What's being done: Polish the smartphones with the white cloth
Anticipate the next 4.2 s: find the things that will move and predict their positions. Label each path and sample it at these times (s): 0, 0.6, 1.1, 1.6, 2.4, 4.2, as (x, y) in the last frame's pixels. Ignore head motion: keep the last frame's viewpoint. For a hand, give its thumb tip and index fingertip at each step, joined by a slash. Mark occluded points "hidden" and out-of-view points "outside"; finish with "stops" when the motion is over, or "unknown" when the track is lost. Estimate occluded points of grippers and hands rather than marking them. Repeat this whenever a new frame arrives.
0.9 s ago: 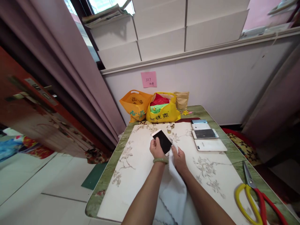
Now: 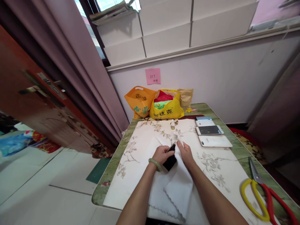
white smartphone with black screen: (170, 158) (168, 138) (165, 148) (164, 144) (169, 150) (173, 153)
left hand: (175, 153)/(171, 156) (168, 133)/(167, 139) (165, 142)/(162, 147) (165, 139)/(163, 144) (168, 155)/(167, 155) (172, 164)/(172, 161)
right hand: (178, 142)/(177, 146) (175, 143)/(173, 144) (187, 138)/(180, 141) (171, 146)/(171, 151) (181, 140)/(179, 140) unknown

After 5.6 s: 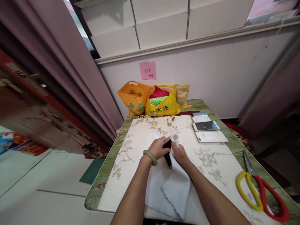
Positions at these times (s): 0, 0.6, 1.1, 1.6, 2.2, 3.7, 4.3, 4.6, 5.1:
white smartphone with black screen: (167, 153) (173, 145) (168, 150) (170, 157) (174, 149) (157, 148) (159, 150) stops
white polishing cloth: (173, 181) (176, 179) (176, 173) (176, 178) (177, 177) (164, 183) (166, 178) (169, 179) (169, 180)
left hand: (169, 150)/(168, 147) (173, 150)/(173, 146) (168, 148)/(169, 145) (172, 153)/(173, 149) (172, 142)/(173, 145) (149, 145)/(160, 141) (150, 143)/(164, 140) (151, 144)/(163, 141) (151, 144)/(162, 143)
right hand: (172, 143)/(169, 147) (179, 137)/(174, 142) (193, 136)/(180, 138) (174, 139)/(173, 137) (178, 136)/(176, 139) (154, 159)/(152, 147) (156, 143)/(159, 134) (168, 143)/(171, 135) (168, 149)/(173, 143)

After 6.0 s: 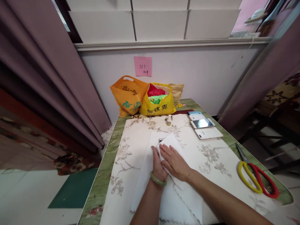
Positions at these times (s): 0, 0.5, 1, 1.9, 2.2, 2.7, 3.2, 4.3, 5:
white smartphone with black screen: (163, 150) (167, 152) (165, 150) (169, 152) (169, 153) (164, 150) hidden (182, 157) (181, 139)
white polishing cloth: (175, 182) (179, 180) (175, 190) (187, 180) (189, 179) (180, 178) (177, 178) (189, 185) (192, 181)
left hand: (156, 147)/(167, 144) (155, 145)/(168, 139) (153, 148)/(167, 144) (159, 146)/(168, 143) (161, 146)/(169, 143) (155, 148)/(170, 145) (155, 145)/(166, 139) (181, 148)/(179, 156) (178, 130)/(178, 140)
right hand: (162, 163)/(158, 150) (163, 149)/(165, 135) (168, 186)/(164, 161) (204, 143)/(199, 145) (208, 144)/(207, 149) (173, 150)/(169, 143) (160, 147)/(159, 136) (189, 141)/(185, 148) (190, 141)/(185, 146)

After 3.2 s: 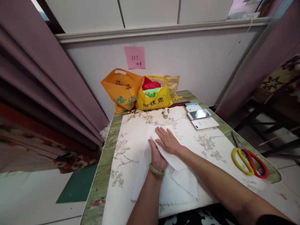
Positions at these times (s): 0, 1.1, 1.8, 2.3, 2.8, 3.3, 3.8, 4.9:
white smartphone with black screen: hidden (178, 148) (177, 131) (172, 128) (179, 142) (177, 151) (180, 141) (175, 151)
white polishing cloth: (174, 167) (185, 173) (189, 170) (189, 171) (187, 172) (186, 176) (187, 173) (186, 175)
left hand: (151, 139)/(162, 132) (177, 140)/(175, 148) (174, 123)/(175, 132) (165, 124)/(168, 126) (166, 142)/(174, 150) (181, 144)/(176, 152) (179, 134)/(177, 143) (164, 145)/(172, 159)
right hand: (157, 140)/(156, 129) (185, 133)/(181, 139) (186, 132)/(181, 138) (186, 134)/(184, 141) (189, 133)/(183, 138) (184, 136)/(181, 141) (186, 133)/(180, 136) (183, 136)/(179, 139)

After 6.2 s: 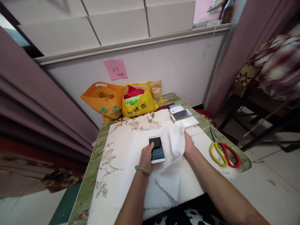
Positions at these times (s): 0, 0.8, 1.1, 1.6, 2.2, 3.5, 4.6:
white smartphone with black screen: (157, 149) (157, 151) (154, 150) (150, 150) (157, 153) (158, 142) (163, 153)
white polishing cloth: (171, 160) (170, 166) (162, 169) (161, 177) (166, 177) stops
left hand: (156, 143)/(157, 147) (156, 144)/(156, 149) (154, 147)/(157, 148) (151, 148)/(155, 149) (157, 147)/(159, 149) (158, 146)/(158, 148) (163, 143)/(162, 150)
right hand: (182, 125)/(172, 131) (177, 145)/(174, 139) (164, 145)/(163, 146) (156, 149)/(158, 147) (160, 140)/(162, 146) (170, 137)/(166, 138) (171, 136)/(167, 141)

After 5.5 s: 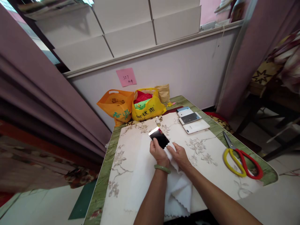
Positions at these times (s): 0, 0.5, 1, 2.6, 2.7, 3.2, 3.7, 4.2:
white smartphone with black screen: (159, 139) (160, 142) (168, 166) (157, 153) (157, 154) (154, 154) (158, 159) (155, 157)
white polishing cloth: (175, 179) (176, 180) hidden (174, 174) (174, 173) (164, 182) (167, 181) (165, 184)
left hand: (155, 138)/(159, 142) (155, 139)/(159, 141) (169, 157)/(168, 162) (152, 150)/(157, 146) (152, 152)/(158, 147) (147, 153)/(156, 149) (146, 152)/(158, 147) (145, 153)/(156, 148)

